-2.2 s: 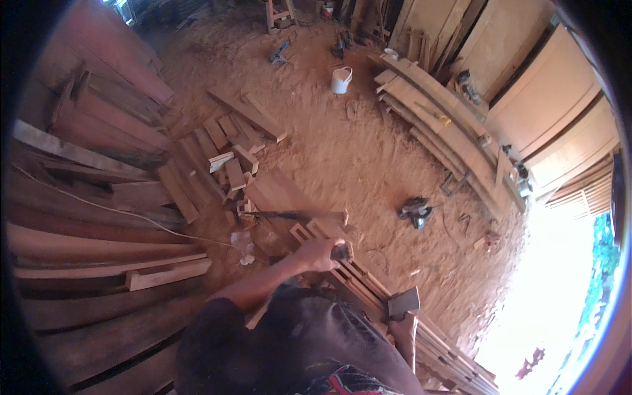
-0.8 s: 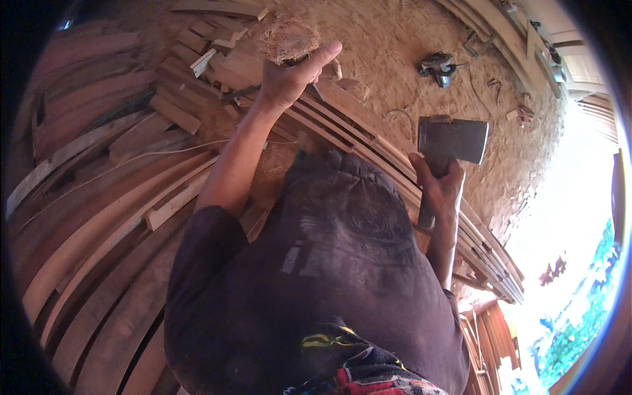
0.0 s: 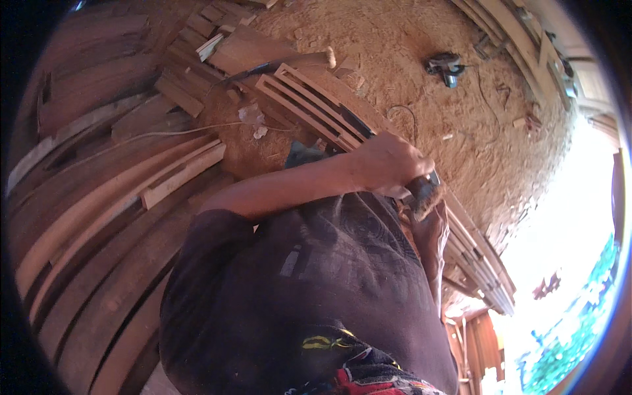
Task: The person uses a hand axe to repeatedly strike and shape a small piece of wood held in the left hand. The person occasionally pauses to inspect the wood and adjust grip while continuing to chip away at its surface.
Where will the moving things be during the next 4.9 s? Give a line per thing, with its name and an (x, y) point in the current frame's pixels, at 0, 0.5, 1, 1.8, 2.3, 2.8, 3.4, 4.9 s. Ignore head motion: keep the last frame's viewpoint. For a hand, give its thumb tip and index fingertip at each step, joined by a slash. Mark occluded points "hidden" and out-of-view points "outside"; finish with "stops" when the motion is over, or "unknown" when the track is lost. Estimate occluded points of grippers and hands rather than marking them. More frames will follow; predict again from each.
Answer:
chisel with frayed wooden handle: (420, 190) (420, 173) (400, 160) (408, 162) (377, 142) (375, 139) (373, 137) (292, 44)
left hand: (408, 190)/(417, 173) (399, 179)/(413, 157) (396, 160)/(397, 143) (398, 162)/(402, 145) (374, 143)/(376, 130) (375, 145)/(377, 130) (380, 146)/(377, 135) (335, 39)/(316, 53)
right hand: (412, 213)/(425, 196) (411, 181)/(420, 146) (390, 166)/(402, 136) (396, 167)/(405, 126) (368, 143)/(377, 109) (368, 153)/(375, 116) (370, 151)/(375, 116) (406, 219)/(418, 205)

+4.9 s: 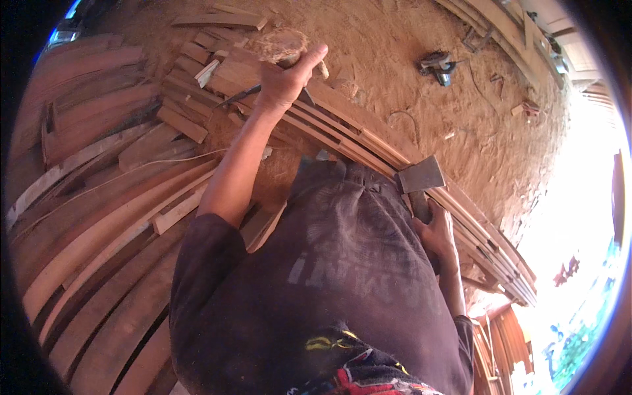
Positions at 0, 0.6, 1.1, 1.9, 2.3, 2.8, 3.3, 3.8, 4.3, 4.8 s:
hand axe with dark steel head: (420, 181) (484, 102) (337, 39) (405, 52) (314, 57) (298, 64) (368, 59) (406, 51) (353, 67) (392, 64)
chisel with frayed wooden handle: (284, 57) (300, 63) (287, 84) (293, 67) (289, 69) (284, 71) (280, 73) (301, 73) (303, 115) (275, 58)
left hand: (323, 48)/(307, 64) (332, 60)/(325, 66) (322, 81)/(320, 70) (325, 59)/(317, 72) (332, 77)/(329, 71) (321, 94)/(323, 86) (308, 76)/(304, 71) (334, 71)/(332, 67) (332, 103)/(335, 91) (317, 48)/(303, 64)
right hand: (416, 219)/(426, 204) (430, 113)/(441, 116) (324, 98)/(343, 80) (380, 89)/(393, 81) (348, 92)/(359, 84) (331, 105)/(345, 98) (362, 107)/(377, 98) (385, 103)/(399, 89) (348, 126)/(359, 113) (382, 115)/(394, 104)

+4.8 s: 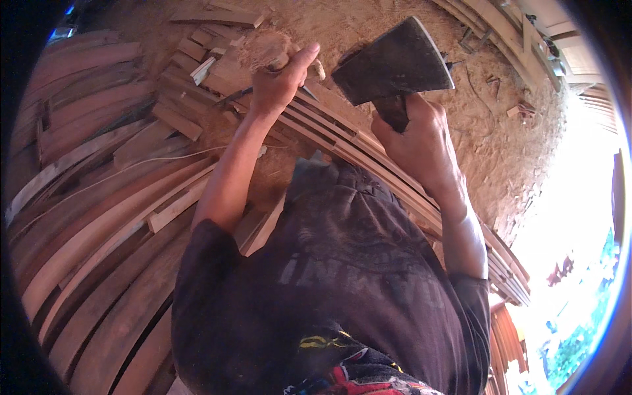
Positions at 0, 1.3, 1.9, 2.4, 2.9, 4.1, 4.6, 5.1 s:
hand axe with dark steel head: (390, 69) (369, 30) (318, 86) (327, 86) (380, 77) (380, 79) (345, 103) (341, 105)
chisel with frayed wooden handle: (274, 59) (269, 78) (292, 119) (297, 114) (302, 108) (309, 116) hidden hidden
left hand: (316, 50)/(301, 66) (310, 78)/(304, 84) (332, 103)/(335, 95) (323, 95)/(321, 96) (339, 94)/(337, 86) (340, 106)/(341, 97) (348, 105)/(348, 94) (343, 108)/(342, 99)
right hand: (378, 119)/(390, 108) (349, 83)/(366, 74) (350, 117)/(358, 105) (353, 118)/(362, 109) (366, 127)/(380, 123) (366, 139)/(378, 129) (357, 141)/(363, 124) (364, 138)/(373, 129)

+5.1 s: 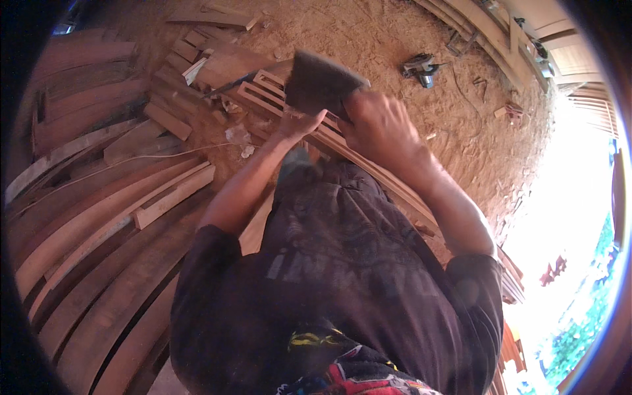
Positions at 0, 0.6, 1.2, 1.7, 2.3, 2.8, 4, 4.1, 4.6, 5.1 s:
hand axe with dark steel head: (322, 87) (417, 86) (372, 64) (424, 88) (396, 51) (317, 21) (254, 21) (272, 17) (337, 15) (341, 14)
chisel with frayed wooden handle: hidden (306, 94) (311, 105) (229, 51) (253, 58) (232, 40) (245, 73) (246, 75) (251, 57) (259, 64)
left hand: (327, 100)/(326, 91) (345, 82)/(339, 90) (347, 107)/(345, 100) (269, 25)/(249, 49) (286, 43)/(278, 53) (268, 30)/(264, 34) (273, 65)/(270, 52) (272, 67)/(270, 54) (282, 48)/(277, 51) (294, 59)/(287, 53)
right hand: (343, 118)/(353, 110) (401, 121)/(410, 111) (372, 118)/(384, 111) (390, 116)/(403, 115) (362, 80)/(375, 79) (314, 63)/(331, 59) (279, 60)/(296, 55) (276, 58)/(288, 52) (329, 56)/(341, 50) (312, 60)/(336, 60)

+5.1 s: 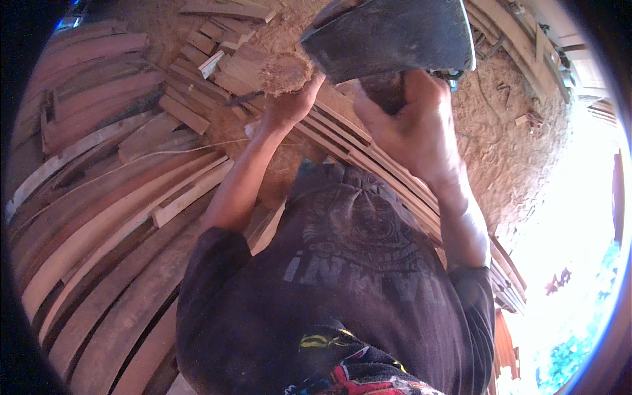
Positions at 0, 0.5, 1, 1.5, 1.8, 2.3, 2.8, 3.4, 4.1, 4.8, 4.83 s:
hand axe with dark steel head: (389, 44) (386, 56) (341, 60) (341, 48) (330, 74) (417, 84) (323, 67) (315, 89) (412, 69) (328, 99) (340, 98)
chisel with frayed wooden handle: (287, 79) (299, 85) (271, 92) (288, 90) (293, 93) (305, 75) hidden hidden (307, 89) stops
left hand: (326, 75)/(318, 68) (332, 81)/(331, 69) (311, 86)/(309, 78) (318, 90)/(318, 81) (324, 96)/(320, 94) (346, 66)/(334, 78) (323, 91)/(327, 81) (331, 92)/(326, 86) (344, 77)/(338, 73) (332, 100)/(327, 92) (327, 94)/(319, 90)
right hand: (356, 99)/(379, 97) (376, 105)/(390, 98) (346, 116)/(366, 106) (336, 108)/(351, 95) (358, 123)/(361, 105) (400, 123)/(410, 113) (343, 121)/(362, 110) (337, 131)/(352, 126) (397, 119)/(411, 115) (361, 137)/(368, 125) (365, 135)/(373, 123)

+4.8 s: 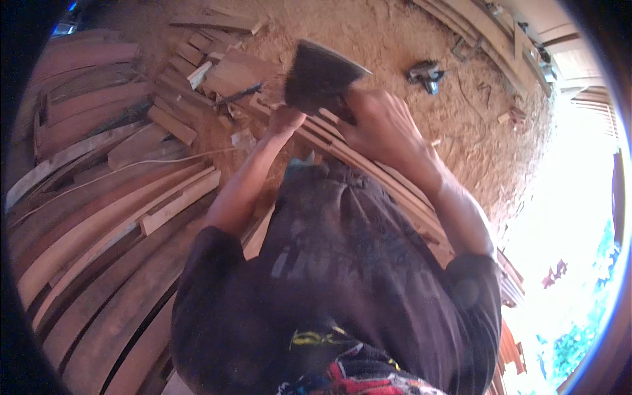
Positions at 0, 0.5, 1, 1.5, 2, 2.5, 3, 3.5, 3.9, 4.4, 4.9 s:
hand axe with dark steel head: (322, 81) (396, 76) (333, 78) (370, 75) (401, 79) (343, 62) (333, 83) (408, 76) (412, 76) (387, 60) (332, 99)
chisel with frayed wooden handle: (293, 76) (294, 75) (278, 73) (263, 72) (299, 65) (299, 90) (300, 110) (314, 78) (319, 75) (313, 92) hidden
left hand: (310, 86)/(303, 83) (331, 64)/(321, 75) (330, 96)/(326, 86) (300, 57)/(284, 75) (338, 56)/(322, 73) (330, 76)/(334, 66) (328, 95)/(332, 85) (348, 80)/(347, 72) (346, 77)/(346, 75) (344, 98)/(343, 85) (336, 104)/(339, 97)
right hand: (347, 113)/(354, 103) (390, 114)/(398, 109) (356, 107)/(365, 103) (378, 114)/(383, 105) (397, 119)/(404, 112) (361, 105)/(371, 98) (360, 115)/(368, 106) (399, 119)/(407, 112) (401, 117)/(411, 116) (371, 113)/(385, 107) (358, 135)/(367, 128)

